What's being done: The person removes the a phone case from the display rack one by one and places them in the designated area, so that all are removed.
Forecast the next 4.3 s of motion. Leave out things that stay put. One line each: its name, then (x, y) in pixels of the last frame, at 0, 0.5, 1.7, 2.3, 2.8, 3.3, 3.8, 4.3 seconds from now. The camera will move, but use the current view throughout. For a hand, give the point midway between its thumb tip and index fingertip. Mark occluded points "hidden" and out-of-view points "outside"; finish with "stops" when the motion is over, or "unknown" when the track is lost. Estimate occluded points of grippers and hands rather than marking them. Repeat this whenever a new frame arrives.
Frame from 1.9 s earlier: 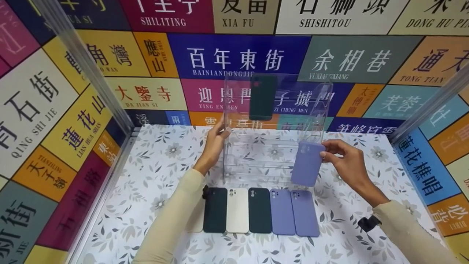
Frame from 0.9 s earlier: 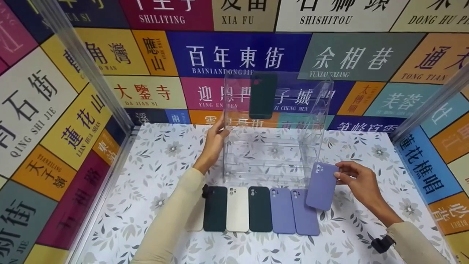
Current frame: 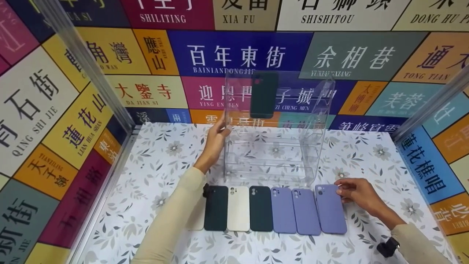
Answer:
right hand: (339, 184) (336, 188) (334, 185) (345, 159) (345, 138) (335, 118) (318, 105) (300, 95)

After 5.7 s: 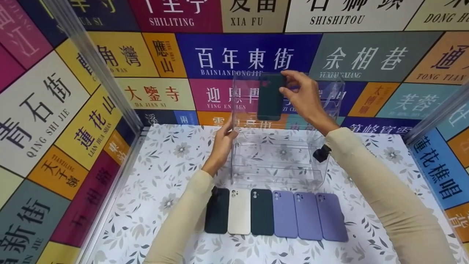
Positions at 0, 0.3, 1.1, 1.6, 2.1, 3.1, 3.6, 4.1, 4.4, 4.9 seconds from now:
dark green phone case: (271, 98) (273, 97) (288, 111) (295, 131) (300, 146) (318, 178) (330, 193) (340, 201) (345, 207) (351, 215)
right hand: (286, 77) (289, 80) (308, 93) (313, 114) (317, 128) (333, 156) (346, 171) (354, 178) (356, 181) (360, 189)

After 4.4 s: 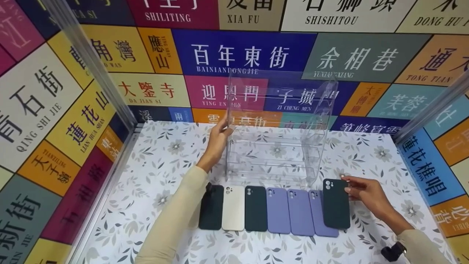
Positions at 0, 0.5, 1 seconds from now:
dark green phone case: (336, 204) (342, 211) (347, 214)
right hand: (348, 179) (351, 187) (354, 190)

